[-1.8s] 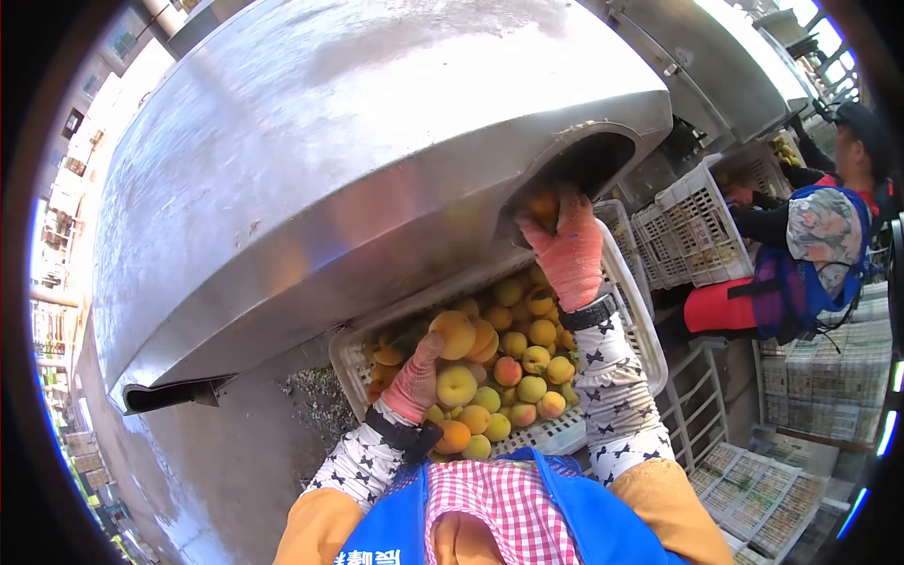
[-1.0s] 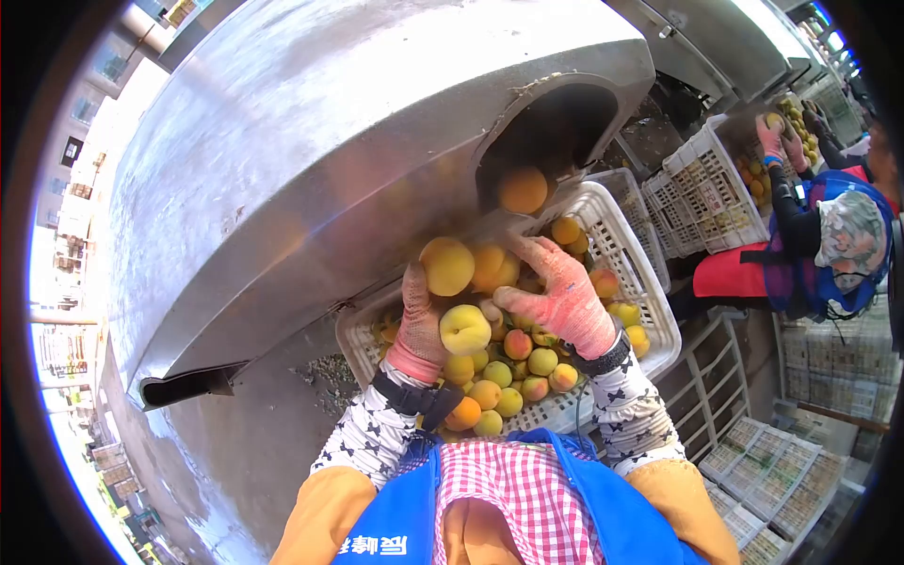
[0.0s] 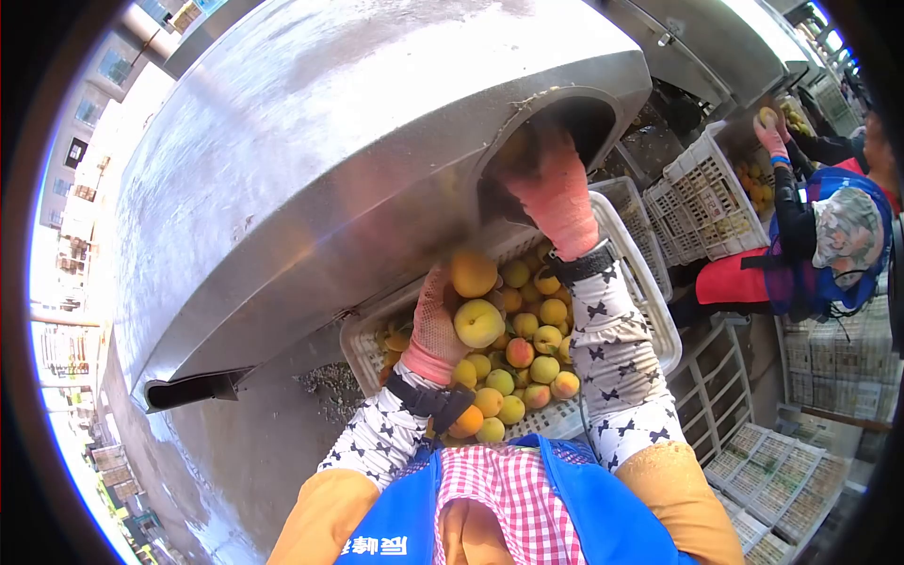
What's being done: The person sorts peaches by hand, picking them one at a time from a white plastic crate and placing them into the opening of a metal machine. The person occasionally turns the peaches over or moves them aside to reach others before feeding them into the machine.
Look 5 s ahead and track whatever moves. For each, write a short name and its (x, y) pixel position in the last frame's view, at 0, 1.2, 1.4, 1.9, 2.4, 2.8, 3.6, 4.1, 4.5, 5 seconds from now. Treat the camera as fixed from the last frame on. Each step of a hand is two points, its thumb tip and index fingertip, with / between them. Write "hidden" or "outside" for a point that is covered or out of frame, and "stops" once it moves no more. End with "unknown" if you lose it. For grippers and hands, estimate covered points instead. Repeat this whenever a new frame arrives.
pale yellow peach: (479, 323) (464, 348) (464, 348) (494, 362) (500, 328) (482, 330) (517, 281) hidden hidden hidden
yellow peach: hidden hidden (543, 280) (524, 318) (535, 285) hidden hidden hidden hidden hidden
yellow peach: hidden hidden hidden hidden hidden hidden hidden hidden (565, 312) (558, 258)
left hand: (436, 263)/(479, 264) (468, 326)/(467, 304) (457, 315)/(474, 312) (504, 319)/(518, 321) (513, 295)/(525, 276) (497, 323)/(494, 285) (496, 286)/(514, 253) (480, 298)/(487, 284) (547, 350)/(538, 319) (559, 356)/(550, 325)
right hand: (503, 185)/(528, 136) (529, 160)/(538, 140) (550, 280)/(560, 262) (531, 342)/(530, 285) (529, 308)/(548, 244) (498, 180)/(520, 152) (508, 314)/(532, 251) (501, 170)/(522, 141) (575, 302)/(569, 277) (541, 274)/(568, 225)

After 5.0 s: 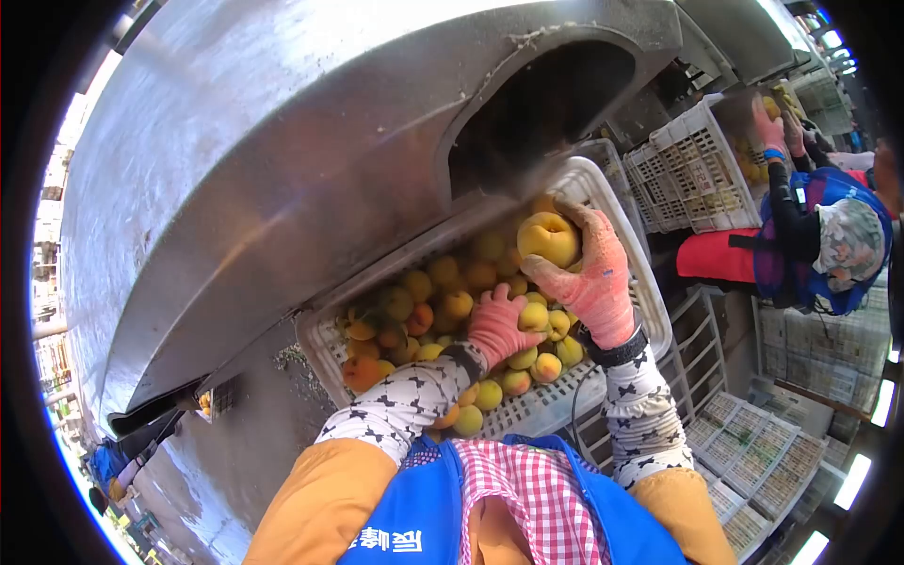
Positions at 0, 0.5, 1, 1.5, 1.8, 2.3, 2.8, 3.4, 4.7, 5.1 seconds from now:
yellow peach: (547, 240) (489, 136) hidden hidden hidden hidden hidden hidden hidden hidden
yellow peach with dark leaves: (533, 318) (516, 343) (511, 352) (486, 346) (463, 324) (437, 337) (454, 309) (452, 316) (457, 328) (464, 349)
yellow-green peach with leaf: hidden hidden hidden (468, 285) (443, 267) (413, 274) (424, 240) (428, 258) (443, 270) (503, 284)
yellow peach: hidden hidden (538, 310) (542, 262) (520, 161) hidden hidden hidden hidden hidden
red-orange peach: hidden hidden hidden hidden (498, 274) (479, 282) (524, 169) (510, 164) hidden hidden
left hand: (539, 339)/(528, 303) (520, 362)/(509, 339) (512, 372)/(510, 344) (420, 288)/(509, 267) (396, 267)/(478, 241) (338, 285)/(459, 258) (358, 258)/(467, 231) (381, 255)/(459, 245) (421, 286)/(472, 260) (500, 314)/(518, 246)
right hand: (527, 260)/(559, 200) (476, 160)/(511, 104) (544, 328)/(539, 304) (527, 302)/(565, 209) (495, 181)/(546, 124) (505, 302)/(497, 207) (511, 208)/(545, 141) (490, 178)/(529, 128) (504, 205)/(538, 132) (512, 316)/(509, 225)

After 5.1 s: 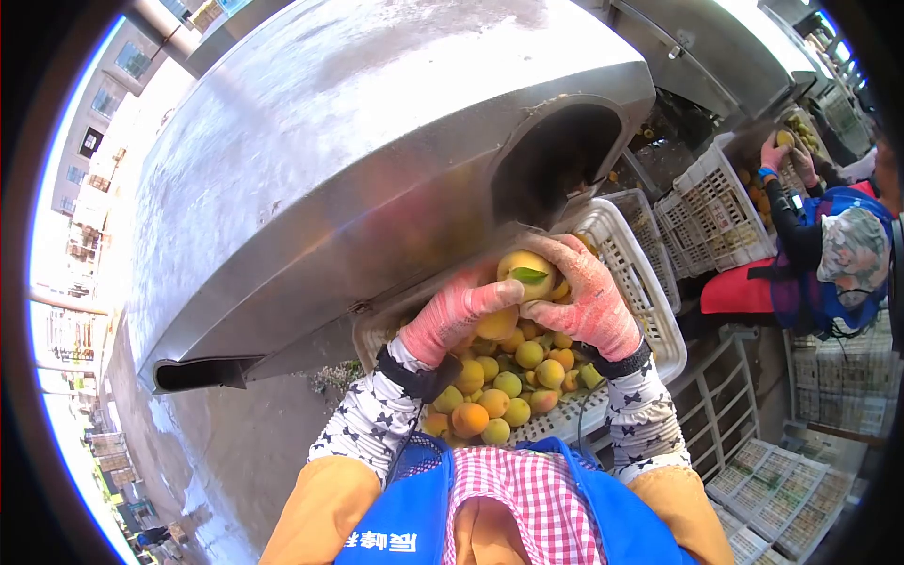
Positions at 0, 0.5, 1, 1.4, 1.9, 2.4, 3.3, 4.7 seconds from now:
yellow peach with dark leaves: (494, 319) (485, 293) (513, 281) (532, 192) hidden hidden hidden hidden
yellow-green peach with leaf: (525, 275) (526, 162) hidden hidden hidden hidden hidden hidden
orange peach: hidden hidden hidden hidden hidden (577, 280) (556, 232) hidden
yellow peach: hidden hidden hidden hidden hidden hidden (507, 305) (505, 266)
left hand: (520, 284)/(538, 252) (508, 301)/(496, 274) (518, 266)/(528, 247) (492, 278)/(516, 285) (510, 337)/(517, 315) (532, 321)/(528, 302) (492, 271)/(516, 243) (525, 283)/(515, 255)
right hand: (533, 304)/(531, 235) (515, 181)/(546, 149) (516, 315)/(518, 244) (510, 193)/(540, 163) (601, 272)/(607, 258) (573, 275)/(584, 278) (540, 253)/(571, 195) (527, 268)/(540, 208)

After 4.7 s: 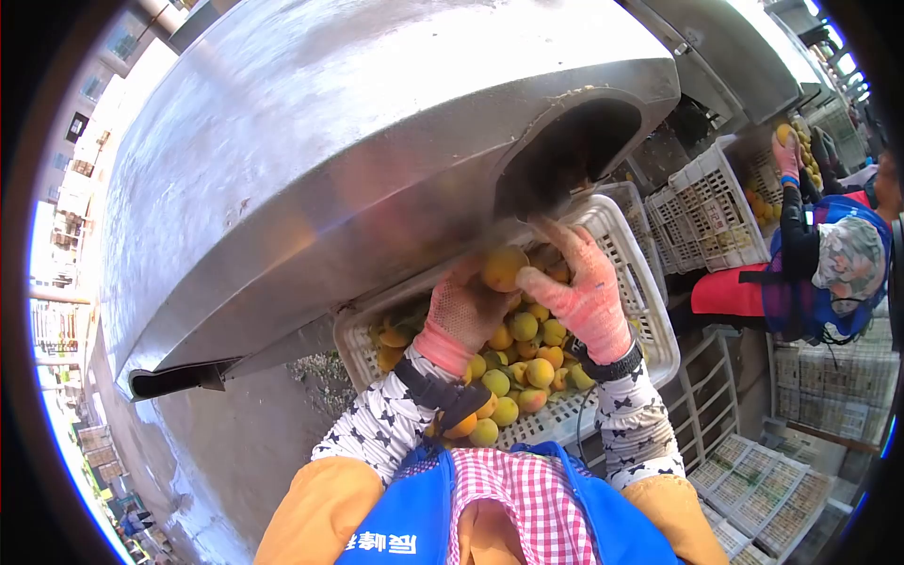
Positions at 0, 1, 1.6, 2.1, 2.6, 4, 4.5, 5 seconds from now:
yellow peach: hidden hidden (609, 328) (657, 360) (608, 253) hidden hidden hidden
pale yellow peach: hidden hidden hidden (619, 352) (575, 377) (495, 344) (474, 326) (494, 343)
blushed yellow peach: hidden hidden hidden hidden hidden (478, 296) (448, 273) (485, 292)
yellow peach: hidden hidden hidden hidden hidden (508, 301) (495, 274) (525, 277)
yellow peach with leafy stem: hidden hidden hidden hidden hidden (553, 315) (540, 191) hidden
left hand: (522, 285)/(512, 254) (545, 331)/(548, 299) (547, 392)/(538, 366) (620, 364)/(626, 337) (572, 401)/(589, 367) (443, 281)/(505, 281) (395, 262)/(487, 255) (437, 280)/(506, 264)
right hand: (529, 273)/(546, 207) (630, 317)/(636, 296) (610, 365)/(589, 333) (644, 374)/(660, 336) (593, 280)/(625, 223) (551, 335)/(558, 278) (530, 197)/(551, 160) (524, 309)/(531, 247)

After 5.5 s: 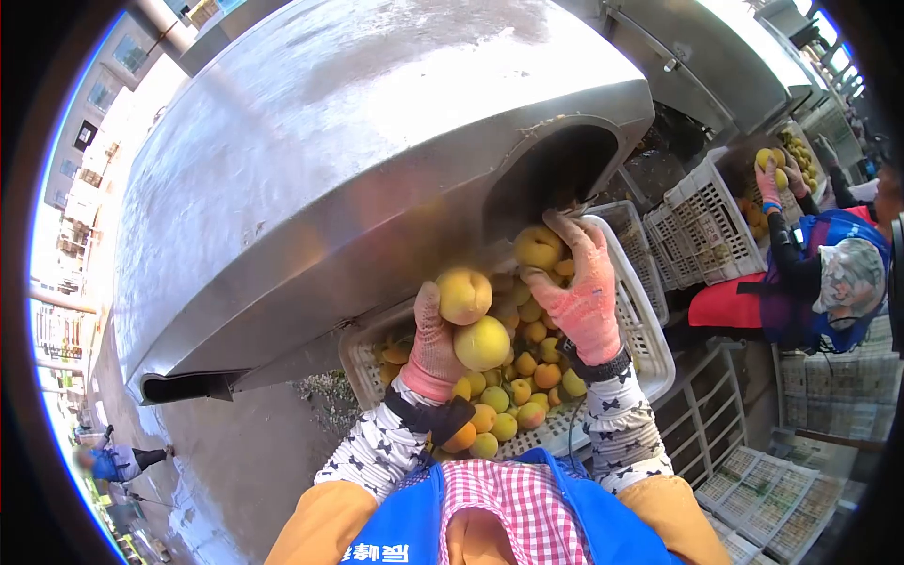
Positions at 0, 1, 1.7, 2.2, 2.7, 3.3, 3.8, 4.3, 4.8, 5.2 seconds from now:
pale yellow peach: (482, 342) (494, 323) (540, 232) (532, 297) hidden hidden hidden hidden hidden hidden
yellow peach: hidden hidden hidden hidden hidden (572, 341) (573, 303) (522, 219) hidden hidden
yellow-green peach: hidden hidden hidden hidden hidden hidden hidden hidden (535, 326) (532, 298)
left hand: (413, 287)/(487, 282) (489, 296)/(492, 270) (498, 304)/(507, 277) (507, 286)/(520, 258) (485, 308)/(492, 298) (537, 301)/(505, 288) (536, 294)/(503, 281) (540, 308)/(512, 287) (543, 332)/(532, 310) (539, 298)/(530, 293)
right hand: (534, 271)/(552, 216) (507, 209)/(527, 178) (558, 244)/(549, 223) (552, 314)/(543, 253) (511, 211)/(535, 177) (581, 341)/(587, 322) (568, 326)/(578, 277) (510, 237)/(539, 181) (573, 279)/(577, 260) (552, 324)/(560, 303)

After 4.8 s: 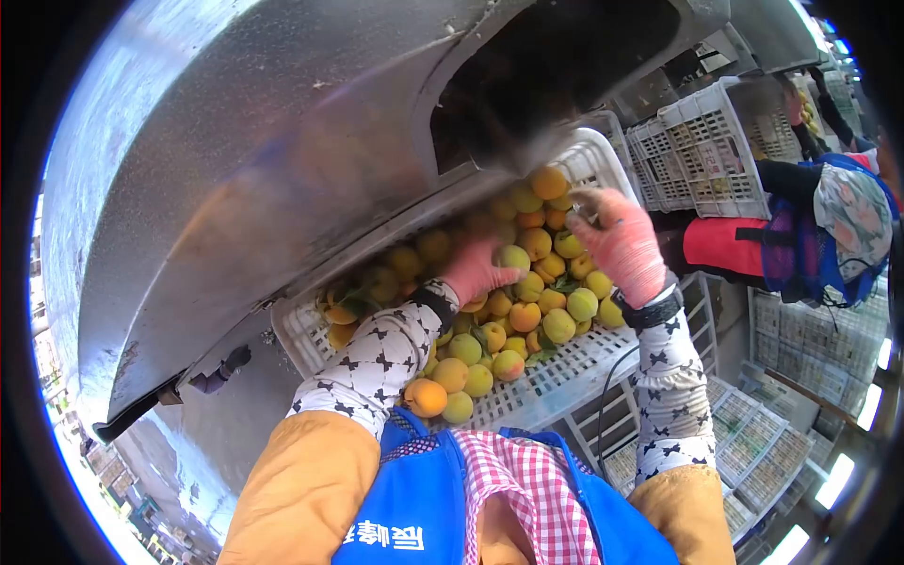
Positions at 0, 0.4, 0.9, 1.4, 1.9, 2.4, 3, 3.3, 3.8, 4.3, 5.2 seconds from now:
golden peach: hidden hidden (538, 305) (541, 310) (524, 163) hidden hidden hidden hidden hidden hidden
yellow-orange peach: hidden (485, 273) (502, 279) (477, 348) (475, 374) (453, 333) (499, 304) (539, 212) hidden hidden hidden
yellow-green peach: (511, 261) (507, 226) (524, 229) (451, 259) (436, 275) (397, 248) (426, 235) (440, 222) (398, 242) (428, 250) (432, 237)
yellow peach: hidden hidden hidden (480, 282) (481, 293) (443, 263) (467, 257) (484, 254) (458, 248) (514, 230) (511, 139)
left hand: (523, 271)/(506, 240) (516, 228)/(503, 218) (529, 228)/(510, 222) (415, 262)/(475, 243) (386, 293)/(471, 255) (349, 264)/(433, 235) (377, 239)/(447, 208) (371, 231)/(473, 181) (342, 263)/(425, 207) (352, 261)/(437, 199) (391, 253)/(434, 211)
right hand: (569, 214)/(574, 188) (531, 257)/(541, 231) (539, 289)/(538, 262) (533, 350)/(537, 261) (506, 188)/(559, 101) (480, 168)/(529, 78) (492, 338)/(520, 254) (530, 247)/(561, 151) (482, 130)/(510, 66) (504, 286)/(550, 187) (487, 149)/(532, 90)

